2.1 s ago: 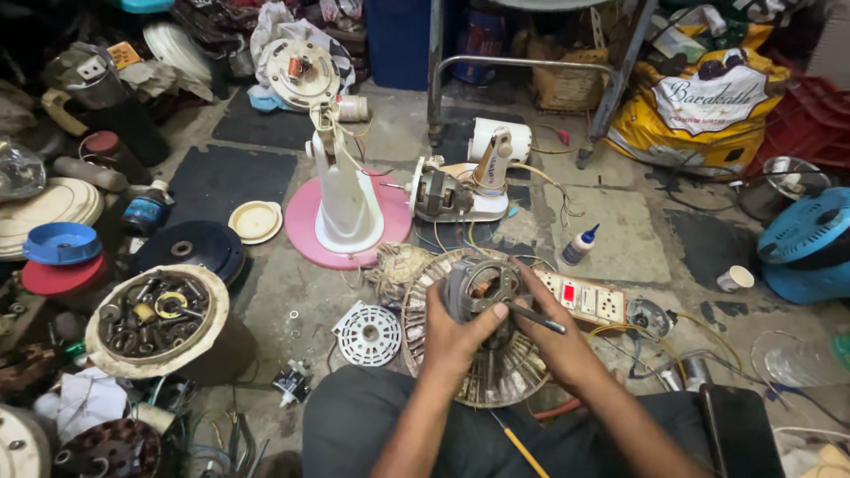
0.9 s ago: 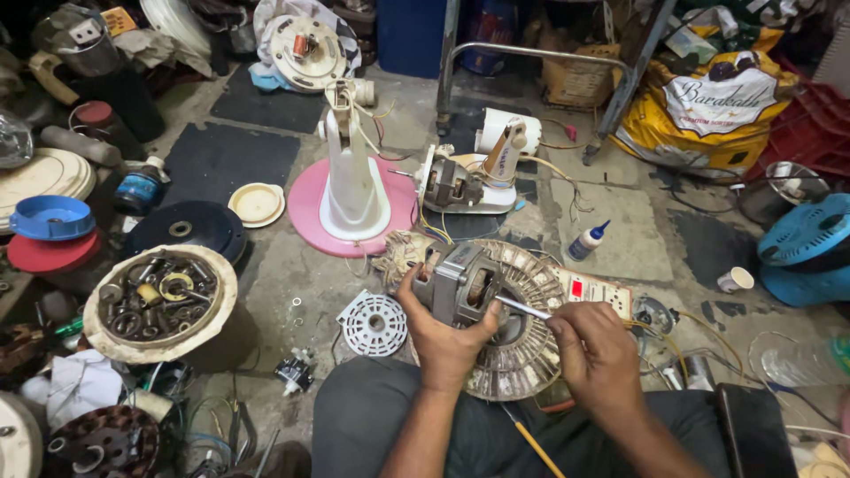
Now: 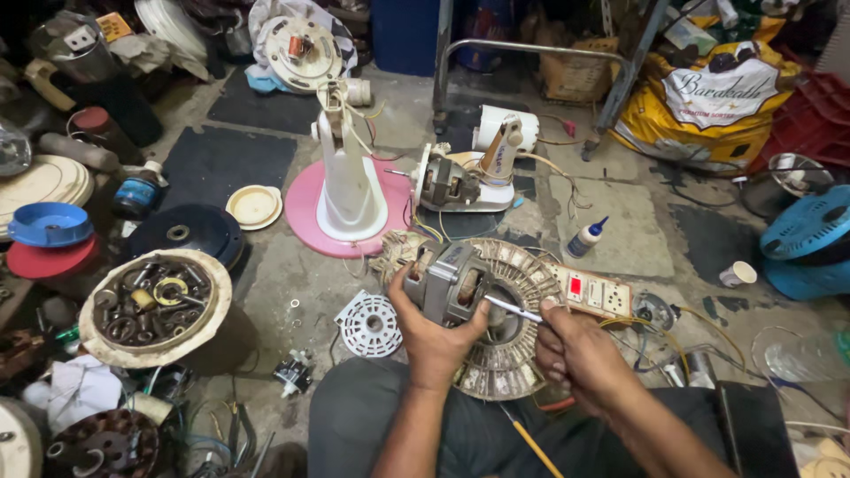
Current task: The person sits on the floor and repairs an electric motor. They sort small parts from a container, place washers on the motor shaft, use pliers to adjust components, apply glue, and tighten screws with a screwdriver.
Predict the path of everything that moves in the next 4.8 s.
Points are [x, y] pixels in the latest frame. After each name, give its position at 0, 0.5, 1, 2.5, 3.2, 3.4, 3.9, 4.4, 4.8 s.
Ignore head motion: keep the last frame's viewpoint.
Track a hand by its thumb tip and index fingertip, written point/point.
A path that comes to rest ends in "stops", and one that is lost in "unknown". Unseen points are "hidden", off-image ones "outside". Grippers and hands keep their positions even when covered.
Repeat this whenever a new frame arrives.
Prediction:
grey electric fan motor with shaft: [450, 281] [443, 283] [445, 283] [444, 283] [430, 280] [435, 283] [430, 284] [439, 282] [442, 286]
left hand: [485, 303]/[408, 265] [476, 299]/[403, 267] [478, 300]/[411, 268] [476, 296]/[411, 270] [464, 296]/[402, 269] [466, 298]/[398, 276] [461, 297]/[399, 274] [469, 297]/[412, 269] [471, 300]/[414, 270]
right hand: [544, 308]/[546, 346] [539, 328]/[536, 310] [532, 314]/[541, 323] [545, 318]/[540, 302] [528, 311]/[533, 326] [521, 307]/[520, 308] [512, 315]/[534, 318] stops

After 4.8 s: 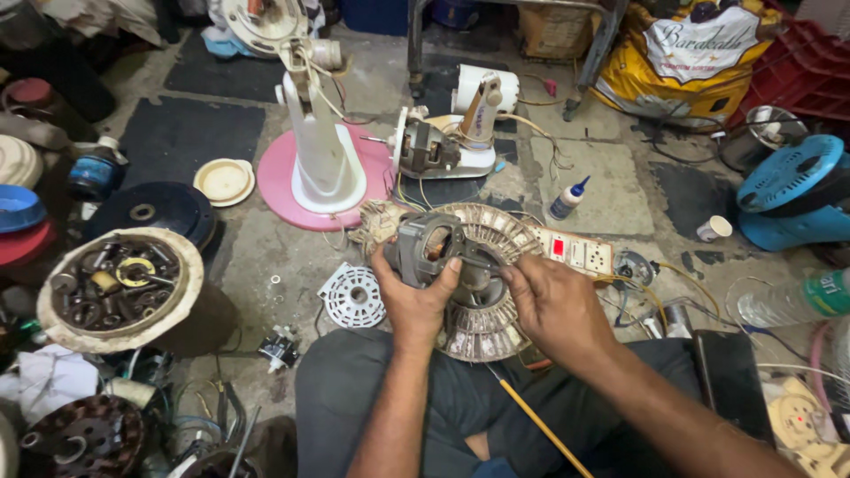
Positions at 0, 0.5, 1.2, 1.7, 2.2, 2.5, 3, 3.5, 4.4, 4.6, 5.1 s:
grey electric fan motor with shaft: [426, 248] [425, 246] [445, 239] [428, 254] [423, 244] [425, 247] [432, 239] [435, 248] [446, 274] [453, 278] [456, 271]
red-handled pliers: [538, 364] [538, 364] [538, 364] [538, 364] [538, 364] [538, 364] [572, 328] [673, 230] [542, 375] [533, 371] [631, 364]
left hand: [456, 261]/[397, 235] [457, 254]/[392, 235] [473, 255]/[406, 235] [450, 266]/[399, 240] [387, 252]/[435, 231] [393, 247]/[431, 227] [401, 241]/[430, 226] [407, 251]/[426, 236] [377, 265]/[473, 254] [381, 267]/[474, 250] [428, 275]/[451, 251]
right hand: [504, 270]/[524, 280] [533, 274]/[510, 255] [535, 270]/[534, 264] [522, 283]/[532, 294] [546, 424]/[552, 404] [554, 330]/[553, 321] [556, 316]/[552, 305] [615, 273]/[616, 253] [528, 418]/[526, 380] [535, 408]/[534, 373] [632, 417]/[628, 353]

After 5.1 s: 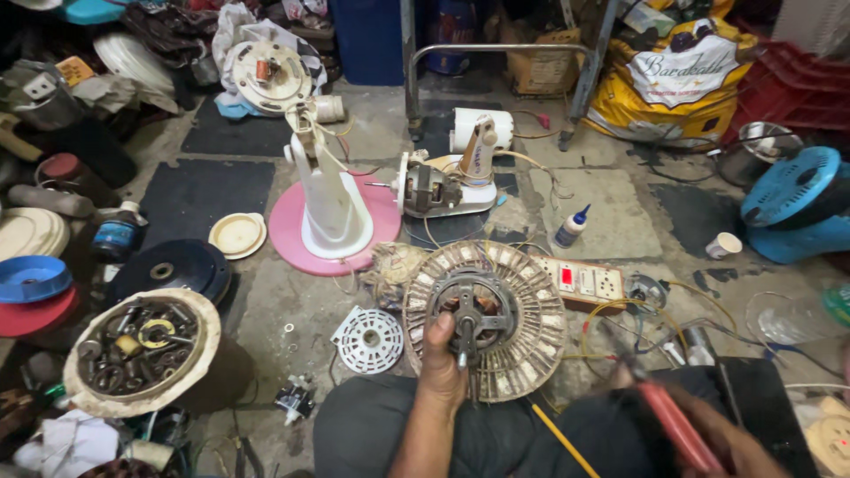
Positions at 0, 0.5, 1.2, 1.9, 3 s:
grey electric fan motor with shaft: [471, 312] [467, 314] [468, 306] [460, 294] [449, 297]
red-handled pliers: [657, 398] [569, 354] [549, 319] [549, 359] [553, 384]
left hand: [444, 318]/[465, 292] [446, 318]/[448, 284] [490, 328]/[451, 291] [467, 310]/[433, 286] [485, 315]/[409, 286]
right hand: [665, 453]/[654, 385] [549, 372]/[575, 339] [560, 357]/[569, 320] [560, 398]/[571, 346] [564, 309]/[556, 356]

